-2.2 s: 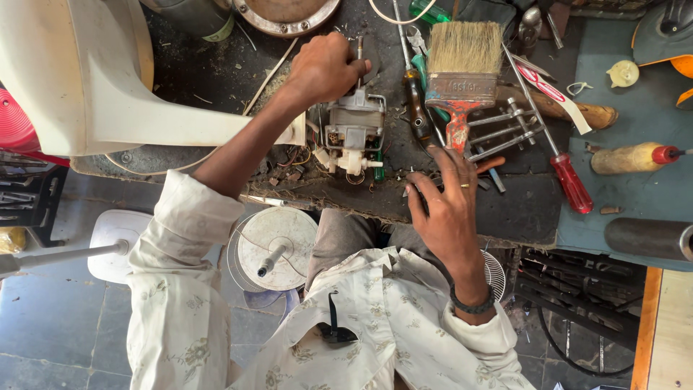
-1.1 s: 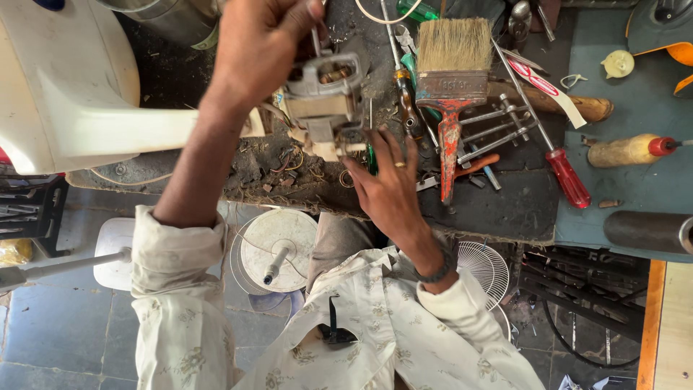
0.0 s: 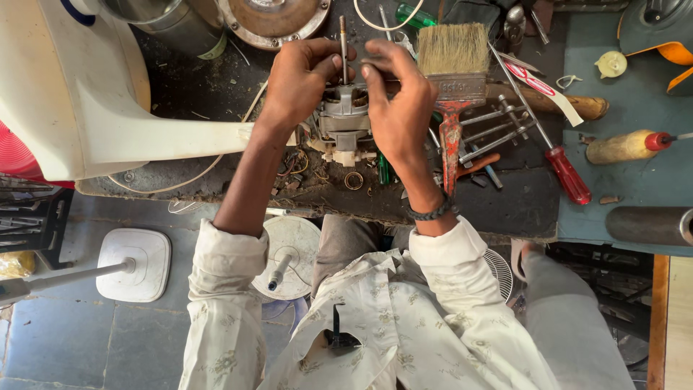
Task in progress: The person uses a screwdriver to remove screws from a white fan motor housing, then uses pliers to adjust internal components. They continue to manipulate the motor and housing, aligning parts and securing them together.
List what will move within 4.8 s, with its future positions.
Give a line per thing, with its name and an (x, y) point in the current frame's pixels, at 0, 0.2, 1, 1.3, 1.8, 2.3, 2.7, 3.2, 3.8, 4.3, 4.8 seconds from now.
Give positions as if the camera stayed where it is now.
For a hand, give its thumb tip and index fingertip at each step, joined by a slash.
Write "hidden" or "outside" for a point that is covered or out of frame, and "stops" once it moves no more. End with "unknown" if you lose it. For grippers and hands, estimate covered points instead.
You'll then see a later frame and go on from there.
wide paintbrush with red handle: (453, 90) (453, 90) (453, 90) (453, 90) (453, 90) (453, 90) (453, 90) (453, 90) (453, 90) (458, 88) (465, 81)
left hand: (339, 57)/(352, 53) (342, 59)/(351, 52) (342, 60)/(347, 47) (341, 60)/(346, 45) (343, 61)/(348, 47) (345, 66)/(348, 46) (348, 69)/(348, 46) (348, 69)/(350, 47) (348, 62)/(352, 38) (361, 57)/(350, 48) (361, 49)/(351, 41)
right hand: (365, 65)/(369, 41) (360, 64)/(365, 39) (357, 56)/(359, 45) (359, 57)/(358, 51) (358, 57)/(356, 59) (353, 64)/(355, 57) (355, 63)/(353, 58) (357, 63)/(356, 61) (363, 75)/(360, 47) (449, 128)/(451, 114) (439, 138)/(441, 121)

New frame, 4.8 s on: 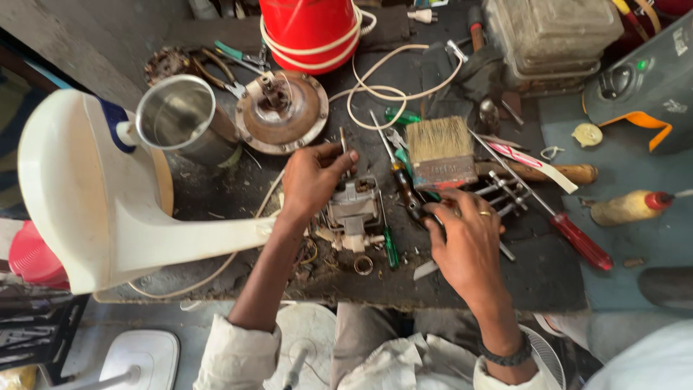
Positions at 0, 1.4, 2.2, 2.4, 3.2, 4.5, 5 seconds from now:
wide paintbrush with red handle: (445, 172) (460, 143) (467, 148) (470, 147) (473, 166) stops
green-handled pliers: (402, 154) (402, 154) (402, 154) (402, 154) (405, 141) (383, 163) (377, 163)
left hand: (354, 157)/(345, 150) (343, 157)/(348, 162) (349, 175)/(349, 155) (348, 175)/(348, 155) (351, 172)/(348, 152) (351, 176)/(348, 154) (346, 178)/(349, 150)
right hand: (432, 222)/(430, 207) (416, 184)/(428, 155) (408, 180)/(429, 161) (411, 177)/(432, 148) (412, 147)/(429, 134) (398, 170)/(395, 148) (402, 167)/(392, 150)

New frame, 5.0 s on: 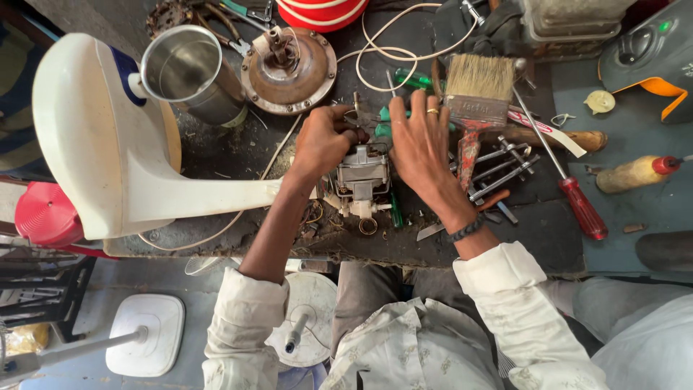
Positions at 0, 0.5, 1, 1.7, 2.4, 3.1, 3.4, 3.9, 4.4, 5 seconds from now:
grey metal fan motor: (363, 173) (361, 170) (361, 183) (360, 187) (363, 183) (362, 185) (362, 193) (363, 186) stops
green-handled pliers: (386, 122) (395, 115) (390, 130) (395, 127) (403, 122) (395, 125) (395, 134) (419, 127) (393, 136) (385, 140)
left hand: (354, 137)/(358, 110) (360, 138)/(356, 114) (357, 138)/(355, 112) (360, 142)/(359, 117) (365, 141)/(358, 118) (365, 150)/(360, 125) (366, 149)/(360, 125) (366, 146)/(359, 125) (361, 144)/(355, 117) (362, 150)/(366, 123)
right hand: (409, 129)/(400, 110) (405, 126)/(408, 102) (410, 131)/(405, 111) (406, 135)/(410, 105) (404, 139)/(416, 106) (403, 144)/(410, 121) (412, 142)/(409, 118) (402, 140)/(407, 121) (406, 144)/(405, 117) (408, 150)/(402, 126)

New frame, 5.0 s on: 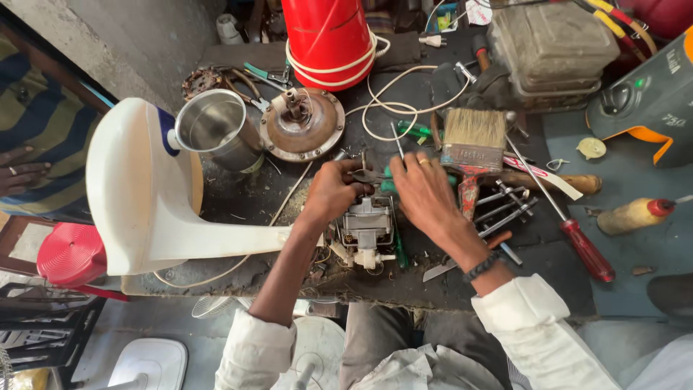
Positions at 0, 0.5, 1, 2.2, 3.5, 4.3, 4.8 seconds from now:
green-handled pliers: (389, 180) (405, 159) (390, 172) (413, 163) (439, 189) stops
left hand: (368, 189)/(371, 165) (374, 190)/(361, 171) (369, 189)/(369, 171) (377, 191)/(361, 169) (366, 167)/(365, 166) (367, 162)/(373, 171) (376, 162)/(362, 173)
right hand: (410, 189)/(403, 168) (408, 168)/(414, 153) (399, 181)/(401, 165) (422, 173)/(425, 157) (421, 253)/(425, 243) (415, 270)/(418, 261) (416, 269)/(419, 260)

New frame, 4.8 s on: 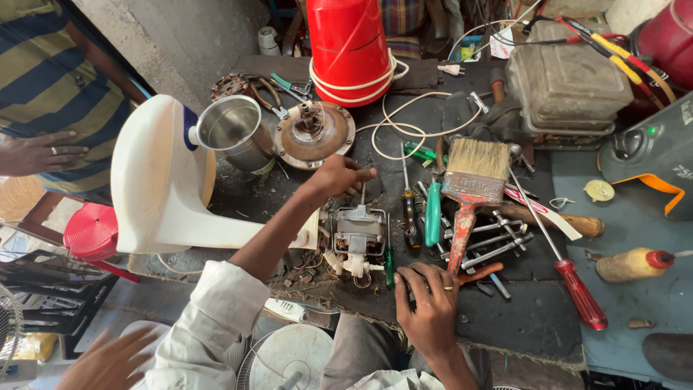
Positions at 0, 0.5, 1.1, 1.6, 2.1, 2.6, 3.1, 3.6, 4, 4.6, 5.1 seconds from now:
left hand: (377, 173)/(364, 182) (371, 169)/(371, 179) (371, 169)/(373, 179) (370, 177)/(370, 188) (311, 216)/(310, 205) (312, 257)/(308, 250) (309, 256)/(317, 238) (315, 247)/(327, 241) (317, 245)/(333, 243) (326, 254)/(328, 244) (325, 256)/(327, 246)
right hand: (398, 278)/(403, 269) (398, 277)/(402, 268) (381, 273)/(401, 249) (342, 262)/(393, 205) (335, 246)/(373, 204) (338, 241)/(371, 205) (342, 224)/(370, 209) (337, 213)/(368, 199) (345, 213)/(370, 203) (350, 218)/(367, 210) (355, 224)/(381, 200)

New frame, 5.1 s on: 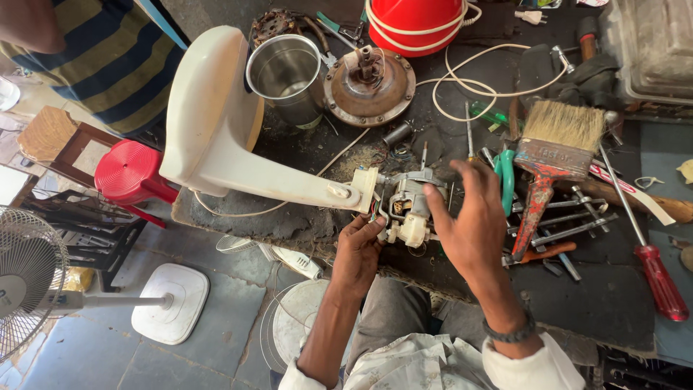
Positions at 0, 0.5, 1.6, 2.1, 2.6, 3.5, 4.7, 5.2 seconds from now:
white plastic fan base with neck: (225, 146) (225, 146) (229, 150) (222, 156) (223, 157) stops
left hand: (379, 222)/(380, 213) (374, 220)/(379, 213) (305, 196)/(309, 192) (302, 191)/(299, 188) (307, 189)/(306, 190) (306, 191)/(303, 192) (311, 189)/(303, 188) (310, 198)/(300, 193)
right hand: (421, 192)/(451, 167) (383, 234)/(389, 216) (392, 221)/(401, 206) (392, 227)/(399, 209) (388, 238)/(398, 216) (387, 243)/(394, 223) (391, 240)/(396, 225) (391, 241)/(398, 230)

